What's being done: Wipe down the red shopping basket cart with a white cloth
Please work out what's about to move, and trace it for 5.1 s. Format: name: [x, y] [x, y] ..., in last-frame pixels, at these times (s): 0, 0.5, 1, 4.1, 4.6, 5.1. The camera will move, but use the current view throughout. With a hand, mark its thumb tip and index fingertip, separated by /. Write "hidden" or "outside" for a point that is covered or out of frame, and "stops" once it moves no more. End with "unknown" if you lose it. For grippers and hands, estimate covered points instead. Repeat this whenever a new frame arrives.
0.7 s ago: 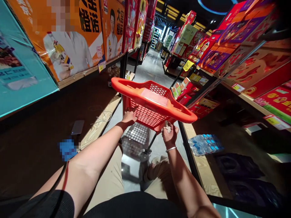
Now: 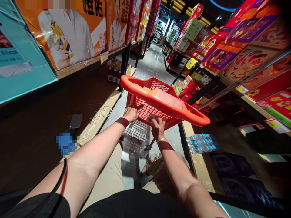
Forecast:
red shopping basket cart: [155, 106] [155, 106] [155, 104] [161, 104] [164, 104] [171, 106]
white cloth: [156, 120] [151, 117] [150, 113] [196, 99] [189, 100] [172, 109]
left hand: [137, 114]/[141, 106] [137, 116]/[142, 107] [138, 115]/[143, 106] [182, 128]/[193, 112] [172, 111]/[172, 99] [164, 105]/[166, 94]
right hand: [154, 124]/[150, 119] [147, 121]/[144, 116] [147, 122]/[142, 116] [192, 99]/[195, 100] [184, 100]/[187, 100] [168, 114]/[174, 102]

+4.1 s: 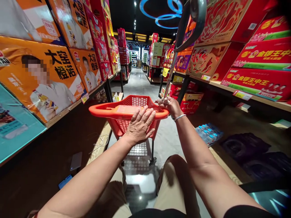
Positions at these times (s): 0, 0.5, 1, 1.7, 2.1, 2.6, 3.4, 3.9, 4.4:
red shopping basket cart: [134, 117] [139, 115] [143, 115] [140, 115] [139, 112] [138, 113] [139, 117] stops
white cloth: [162, 102] [158, 104] [148, 116] [146, 111] [142, 130] [137, 113] [133, 111] [121, 86] [121, 75]
left hand: [155, 129]/[157, 113] [144, 119]/[142, 109] [136, 116]/[136, 107] [132, 112]/[131, 114] [132, 113]/[132, 112] [128, 113]/[126, 112] [124, 112]/[121, 113] [126, 113]/[125, 118] [128, 113]/[129, 117]
right hand: [159, 103]/[163, 103] [154, 106]/[157, 105] [146, 122]/[146, 111] [147, 117]/[144, 112] [142, 135]/[138, 131] [136, 121]/[132, 116] [131, 117]/[129, 112] [116, 89]/[128, 76] [118, 75]/[124, 54]

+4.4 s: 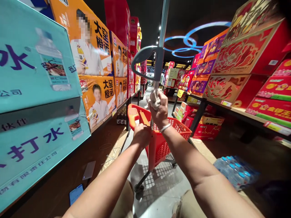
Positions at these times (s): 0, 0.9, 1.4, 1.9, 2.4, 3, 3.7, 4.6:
white cloth: [154, 101] [135, 69] [155, 48] [143, 60] [155, 88] [166, 133] [167, 136] [170, 135]
left hand: [151, 130]/[150, 134] [151, 132]/[151, 133] [154, 133]/[153, 134] [155, 132]/[153, 133] [156, 134]/[153, 131] [152, 134]/[147, 132] [149, 135]/[146, 124] [140, 131]/[144, 125]
right hand: [151, 100]/[160, 87] [138, 76]/[129, 73] [119, 63]/[131, 61] [141, 79]/[139, 75] [151, 102]/[147, 98] [168, 138]/[166, 134] [165, 141]/[162, 134] [170, 139]/[167, 133]

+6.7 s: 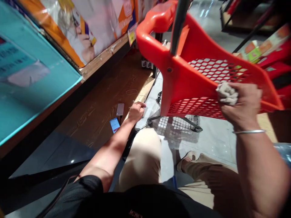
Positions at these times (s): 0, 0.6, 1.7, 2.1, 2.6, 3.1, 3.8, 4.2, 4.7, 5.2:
red shopping basket cart: [205, 79] [210, 84] [228, 88] [225, 89] [235, 84] [240, 83] [243, 89] [234, 97] [217, 93] [225, 90]
white cloth: [226, 94] [234, 99] [190, 114] [178, 124] [181, 116] [183, 104] [213, 92] [249, 102] [265, 107] [239, 102]
left hand: [141, 109]/[145, 108] [189, 79]/[203, 71] [207, 93]/[216, 82] [203, 92]/[216, 80] [186, 71]/[180, 64] [188, 70]/[183, 69] [191, 81]/[186, 74] [187, 81]/[187, 67] [219, 102]/[222, 90] [215, 99]/[215, 90]
right hand: [219, 96]/[226, 86] [233, 104]/[233, 93] [186, 114]/[188, 108] [180, 130]/[173, 126] [173, 123]/[168, 119] [174, 115]/[168, 108] [201, 108]/[207, 84] [247, 109]/[244, 95] [265, 116]/[264, 99] [232, 107]/[234, 94]

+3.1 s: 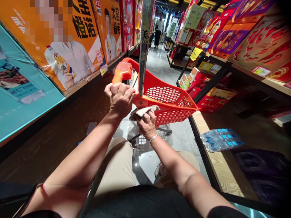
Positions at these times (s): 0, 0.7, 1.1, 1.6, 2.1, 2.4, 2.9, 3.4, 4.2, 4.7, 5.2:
red shopping basket cart: [159, 98] [160, 100] [159, 104] [160, 104] [160, 102] [158, 101] [157, 100] [155, 100] stops
white cloth: [144, 113] [151, 103] [176, 107] [184, 109] [170, 108] [193, 109] [162, 102] [188, 112] [175, 118] [168, 121] [160, 124]
left hand: [135, 93]/[135, 92] [137, 98]/[136, 95] [136, 98]/[135, 91] [158, 108]/[159, 102] [156, 107]/[156, 102] stops
right hand: [140, 121]/[134, 117] [149, 112]/[147, 99] [177, 112]/[173, 104] [186, 114]/[183, 106] [168, 111]/[167, 104] [190, 111]/[190, 108] [160, 112]/[158, 108] [181, 113]/[185, 111] [168, 119]/[172, 118] unknown

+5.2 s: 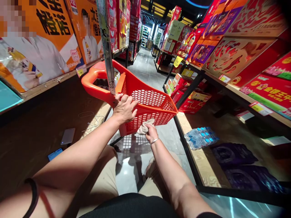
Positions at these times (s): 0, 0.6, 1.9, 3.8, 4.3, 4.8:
red shopping basket cart: [136, 103] [134, 104] [132, 99] [134, 98] [136, 96] [137, 96]
white cloth: [145, 127] [175, 113] [160, 121] [171, 119] [163, 128] [155, 134]
left hand: [137, 109]/[137, 104] [135, 109]/[136, 103] [139, 114]/[142, 103] [150, 124]/[149, 120] [153, 129]/[153, 126] [152, 127]/[151, 126]
right hand: [145, 124]/[148, 123] [175, 116]/[174, 111] [161, 124]/[161, 119] [167, 120]/[171, 118] [159, 130]/[164, 125] [150, 136]/[156, 129]

